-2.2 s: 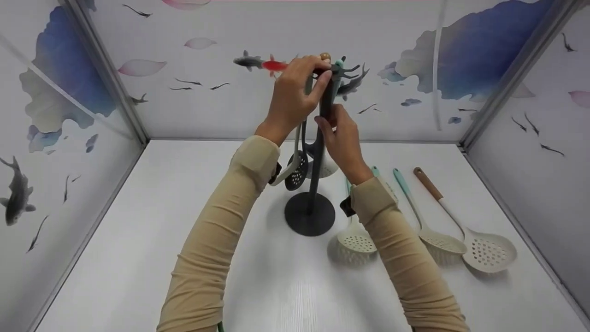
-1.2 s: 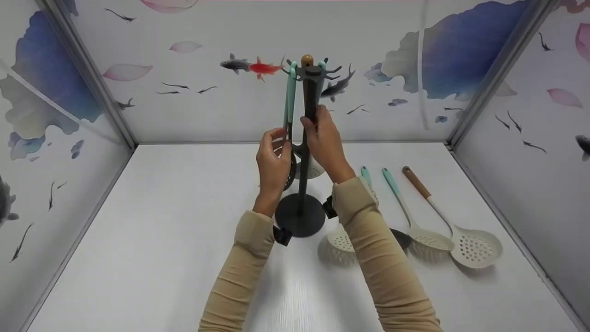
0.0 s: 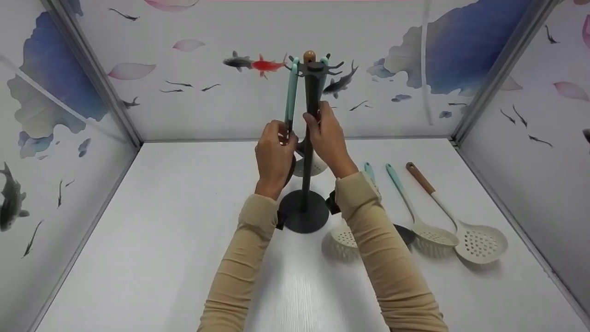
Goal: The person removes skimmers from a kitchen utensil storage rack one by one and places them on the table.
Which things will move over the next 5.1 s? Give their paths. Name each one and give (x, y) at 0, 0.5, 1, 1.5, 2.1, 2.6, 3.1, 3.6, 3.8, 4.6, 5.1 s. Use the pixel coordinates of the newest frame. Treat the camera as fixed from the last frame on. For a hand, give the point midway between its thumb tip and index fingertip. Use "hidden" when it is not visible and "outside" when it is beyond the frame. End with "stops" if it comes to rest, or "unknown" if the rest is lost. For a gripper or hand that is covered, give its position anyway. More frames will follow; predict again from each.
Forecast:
black skimmer with teal handle: (289, 127) (289, 130) (288, 129) (287, 127) (283, 126) (274, 123) (253, 149) (253, 177) (253, 180) (260, 198) (264, 198)
left hand: (295, 134) (294, 136) (293, 136) (291, 135) (282, 134) (272, 130) (253, 149) (256, 171) (260, 174) (268, 213) (267, 213)

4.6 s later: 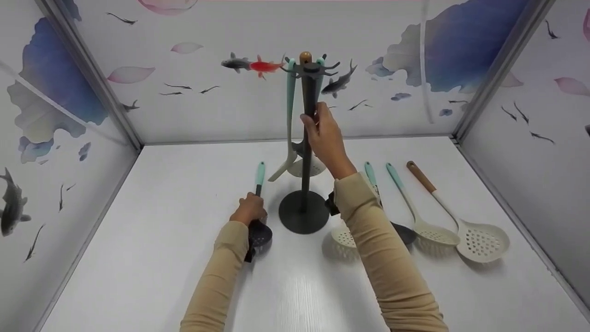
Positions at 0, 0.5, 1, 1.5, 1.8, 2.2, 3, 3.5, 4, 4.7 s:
black skimmer with teal handle: (257, 201) (260, 201) (260, 218) stops
cream skimmer with teal handle: (289, 127) (289, 127) (289, 127) (289, 127) (288, 129) (287, 130) (269, 133) (227, 152) (216, 183) (221, 203)
left hand: (268, 214) (267, 214) (270, 173) (291, 134) (292, 134) (292, 138) (276, 137) (234, 153) (222, 183) (231, 208)

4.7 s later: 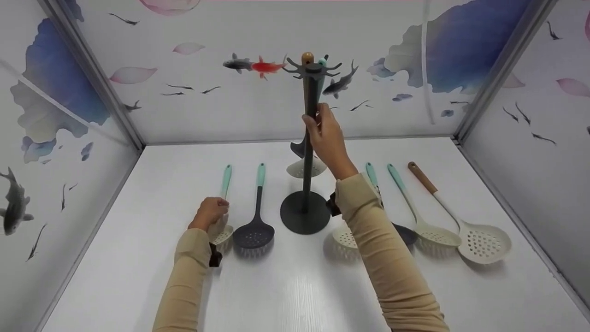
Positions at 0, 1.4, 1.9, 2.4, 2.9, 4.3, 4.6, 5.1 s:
white skimmer with wooden handle: (297, 166) (304, 130) (303, 128) (299, 126) (287, 125) (185, 163) (175, 177) (180, 189)
left hand: (233, 208) (310, 128) (312, 132) (304, 131) (293, 129) (194, 161) (184, 174) (188, 193)

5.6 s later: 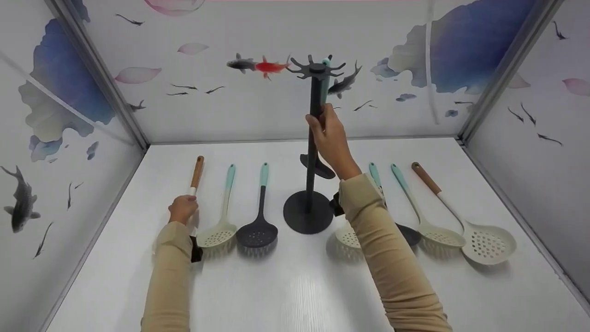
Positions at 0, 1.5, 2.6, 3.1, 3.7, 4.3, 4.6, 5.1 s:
black skimmer with teal handle: (323, 125) (323, 125) (304, 126) (301, 125) (276, 130) (197, 150) (166, 159) (137, 168)
left hand: (201, 201) (280, 127) (311, 121) (307, 118) (282, 120) (201, 140) (170, 150) (140, 159)

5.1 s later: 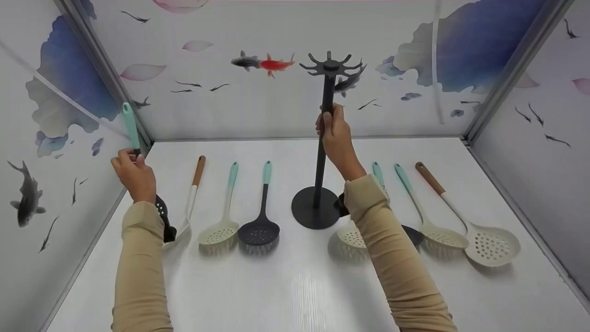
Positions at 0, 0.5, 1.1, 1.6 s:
black skimmer with teal handle: (141, 164) (134, 183) (142, 186) hidden
left hand: (144, 155) (137, 172) (155, 180) unknown

